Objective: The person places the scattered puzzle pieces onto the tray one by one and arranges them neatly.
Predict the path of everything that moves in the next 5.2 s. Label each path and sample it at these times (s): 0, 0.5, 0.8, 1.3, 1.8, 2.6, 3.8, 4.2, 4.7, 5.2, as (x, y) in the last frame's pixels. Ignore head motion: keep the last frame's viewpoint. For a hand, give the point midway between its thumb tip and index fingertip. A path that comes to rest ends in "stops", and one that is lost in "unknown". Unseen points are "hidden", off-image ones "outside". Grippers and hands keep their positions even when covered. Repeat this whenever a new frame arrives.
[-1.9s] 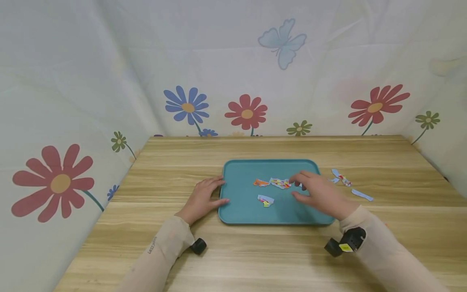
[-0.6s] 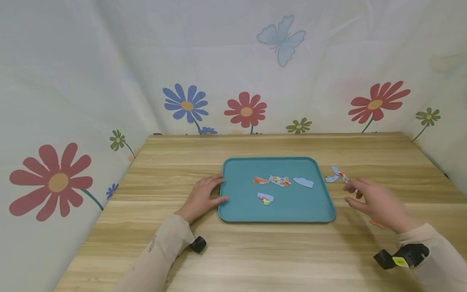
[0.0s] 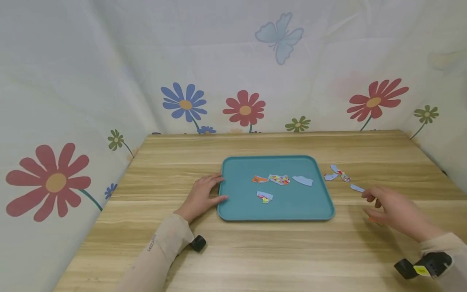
orange puzzle piece: (376, 221) (376, 221) (377, 220) (377, 219) (377, 219) (365, 204) (308, 186) (296, 189) (285, 192) (281, 195)
right hand: (355, 203) (367, 218) (371, 221) (371, 221) (369, 220) (356, 207) (305, 189) (293, 191) (283, 193) (279, 197)

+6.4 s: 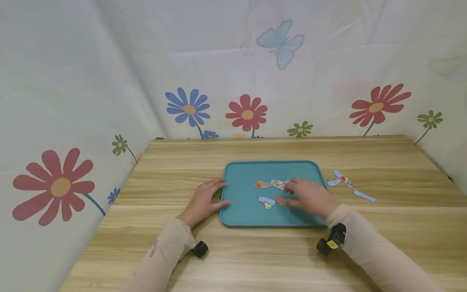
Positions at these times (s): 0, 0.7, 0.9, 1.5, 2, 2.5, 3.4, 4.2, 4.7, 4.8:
right hand: (281, 197) (300, 186) (309, 185) (331, 185) (343, 189) (353, 195) (357, 198) (359, 199) (358, 195) (356, 194)

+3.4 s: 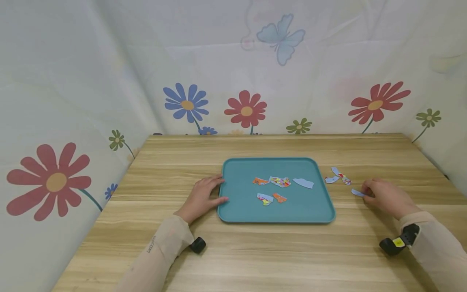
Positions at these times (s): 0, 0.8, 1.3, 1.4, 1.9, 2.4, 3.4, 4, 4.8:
long narrow blue puzzle piece: (360, 194) (361, 194) (361, 190) (360, 188) (344, 185) (324, 187) (295, 193) (291, 196) (293, 196)
right hand: (355, 196) (357, 197) (356, 193) (354, 192) (339, 188) (320, 188) (293, 194) (288, 196) (293, 192)

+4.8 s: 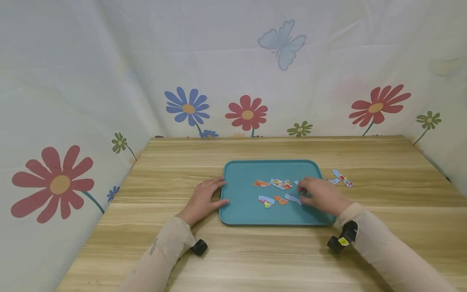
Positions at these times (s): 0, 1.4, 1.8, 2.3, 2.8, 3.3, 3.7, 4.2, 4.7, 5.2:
short blue puzzle piece: (333, 182) (333, 182) (333, 182) (333, 182) (333, 182) (333, 182) (334, 183) (336, 181) (330, 183) (320, 189)
right hand: (294, 195) (321, 182) (323, 183) (323, 182) (322, 183) (323, 183) (323, 183) (325, 182) (319, 184) (310, 189)

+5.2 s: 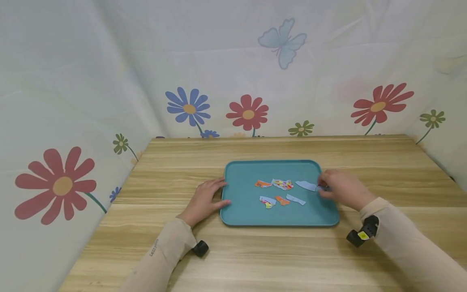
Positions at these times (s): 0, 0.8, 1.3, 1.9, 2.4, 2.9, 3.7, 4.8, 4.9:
short blue puzzle piece: (322, 189) (311, 197) stops
right hand: (312, 189) (303, 195) (302, 197) (307, 192) (315, 184) (322, 176) (333, 178) (340, 182) (341, 182)

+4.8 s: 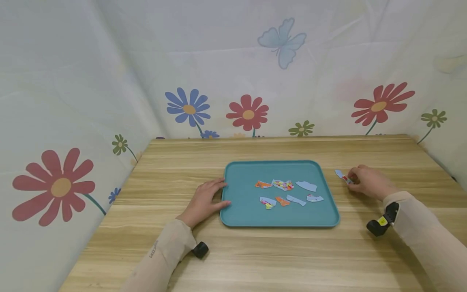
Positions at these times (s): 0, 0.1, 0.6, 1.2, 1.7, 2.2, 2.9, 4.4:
long blue puzzle piece with red and yellow pattern: (344, 177) (344, 177) (346, 178) (347, 178) (344, 176) (331, 180) (317, 199) (303, 214)
right hand: (341, 182) (341, 182) (343, 183) (344, 183) (340, 182) (329, 186) (317, 202) (303, 215)

